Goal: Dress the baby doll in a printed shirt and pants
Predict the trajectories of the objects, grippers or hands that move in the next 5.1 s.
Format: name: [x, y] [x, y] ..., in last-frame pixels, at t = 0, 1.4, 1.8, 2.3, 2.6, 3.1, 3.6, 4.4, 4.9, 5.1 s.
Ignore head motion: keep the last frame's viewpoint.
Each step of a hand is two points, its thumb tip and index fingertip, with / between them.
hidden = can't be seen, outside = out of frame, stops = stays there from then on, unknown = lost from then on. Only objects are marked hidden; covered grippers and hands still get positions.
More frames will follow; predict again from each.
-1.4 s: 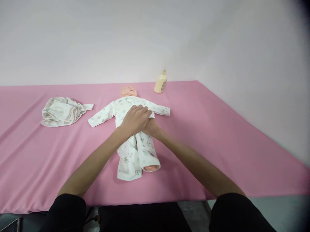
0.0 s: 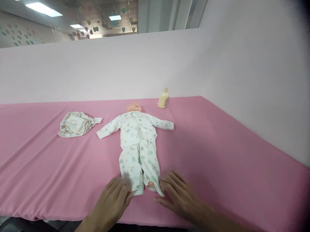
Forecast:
left hand: [131, 193]/[132, 191] [128, 192]/[130, 195] [128, 184]/[126, 187] [136, 144]/[134, 138] [128, 138]/[129, 140] [129, 145]/[132, 144] [138, 127]/[137, 120] [138, 129]/[137, 120] [136, 129]/[136, 121] [136, 126]/[137, 121]
right hand: [158, 194]/[160, 193] [164, 195]/[159, 196] [160, 202]/[168, 199] [151, 137]/[150, 140] [144, 139]/[146, 144] [138, 143]/[142, 147] [142, 126]/[138, 120] [141, 126]/[140, 119] [134, 126]/[134, 119] [135, 120]/[134, 119]

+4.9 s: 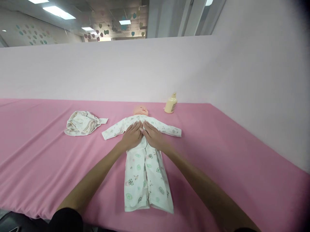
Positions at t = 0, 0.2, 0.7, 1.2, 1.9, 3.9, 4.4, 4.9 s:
left hand: [143, 132]/[143, 124] [143, 130]/[144, 124] [143, 122]/[143, 123] [141, 127]/[139, 129] [146, 135]/[149, 131] [149, 123]/[152, 123] [141, 142]/[140, 128] [133, 136]/[133, 138]
right hand: [142, 129]/[142, 122] [143, 123]/[141, 122] [142, 115]/[142, 116] [145, 132]/[146, 135] [150, 153]/[147, 141] [147, 126]/[145, 124] [145, 121]/[144, 123] [145, 121]/[144, 122]

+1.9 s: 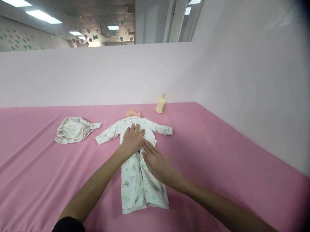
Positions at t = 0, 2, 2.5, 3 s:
left hand: [139, 136]/[142, 132] [141, 124]/[144, 125] [135, 144]/[133, 130] [127, 138]/[127, 141]
right hand: [143, 154]/[141, 142] [140, 128]/[138, 126] [138, 122]/[137, 125] [138, 123]/[137, 123]

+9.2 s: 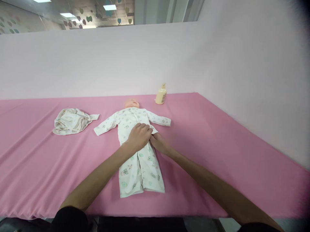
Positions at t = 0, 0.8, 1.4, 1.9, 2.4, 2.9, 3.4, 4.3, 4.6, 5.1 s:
white printed baby shirt: [134, 120] [134, 121] [134, 119] [136, 126] stops
left hand: [146, 133]/[148, 134] [129, 138]/[130, 138] [134, 123]/[136, 124] [129, 111]/[131, 112] [129, 112]/[131, 114] [128, 112]/[131, 113] [130, 112]/[131, 114] [131, 117]/[132, 121] [133, 115]/[134, 119] [133, 114]/[134, 117]
right hand: [148, 133]/[147, 139] [143, 139]/[142, 139] [138, 128]/[136, 125] [132, 108]/[135, 109] [132, 109]/[131, 108] [135, 111]/[135, 111] [133, 113]/[138, 114] [137, 115]/[140, 115] stops

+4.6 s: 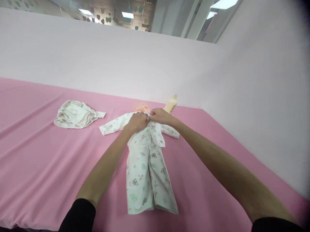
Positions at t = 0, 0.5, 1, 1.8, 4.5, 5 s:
white printed baby shirt: [145, 132] [145, 132] [145, 131] [144, 131] [163, 128] [161, 131]
left hand: [147, 120]/[146, 123] [146, 119]/[146, 121] [145, 117]/[145, 118] [144, 121]/[146, 117] [123, 108]/[121, 112] [115, 118]/[115, 119]
right hand: [150, 118]/[153, 119] [152, 119]/[153, 120] [154, 119]/[156, 120] [155, 129]/[151, 131] [164, 117]/[167, 120] [166, 121]/[168, 123]

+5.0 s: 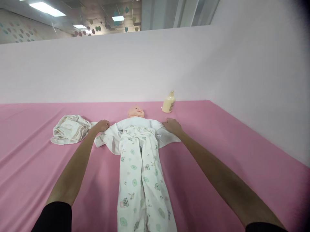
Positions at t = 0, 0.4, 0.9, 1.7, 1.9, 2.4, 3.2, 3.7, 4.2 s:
white printed baby shirt: [159, 135] [156, 135] [148, 128] [115, 142] [114, 143] [113, 144] [111, 146] stops
left hand: [109, 128]/[109, 129] [116, 124]/[110, 124] [117, 133]/[116, 125] [108, 135]/[105, 136] [110, 136]/[107, 136] [115, 124]/[114, 129] [108, 132]/[103, 135] [106, 132]/[105, 133] [104, 138]/[102, 136]
right hand: [163, 123]/[166, 125] [156, 117]/[156, 119] [120, 132]/[120, 130] [121, 130]/[117, 125] [120, 129]/[117, 125] [119, 131]/[116, 125] [114, 135]/[112, 131] [113, 135]/[109, 130] [115, 132]/[113, 130]

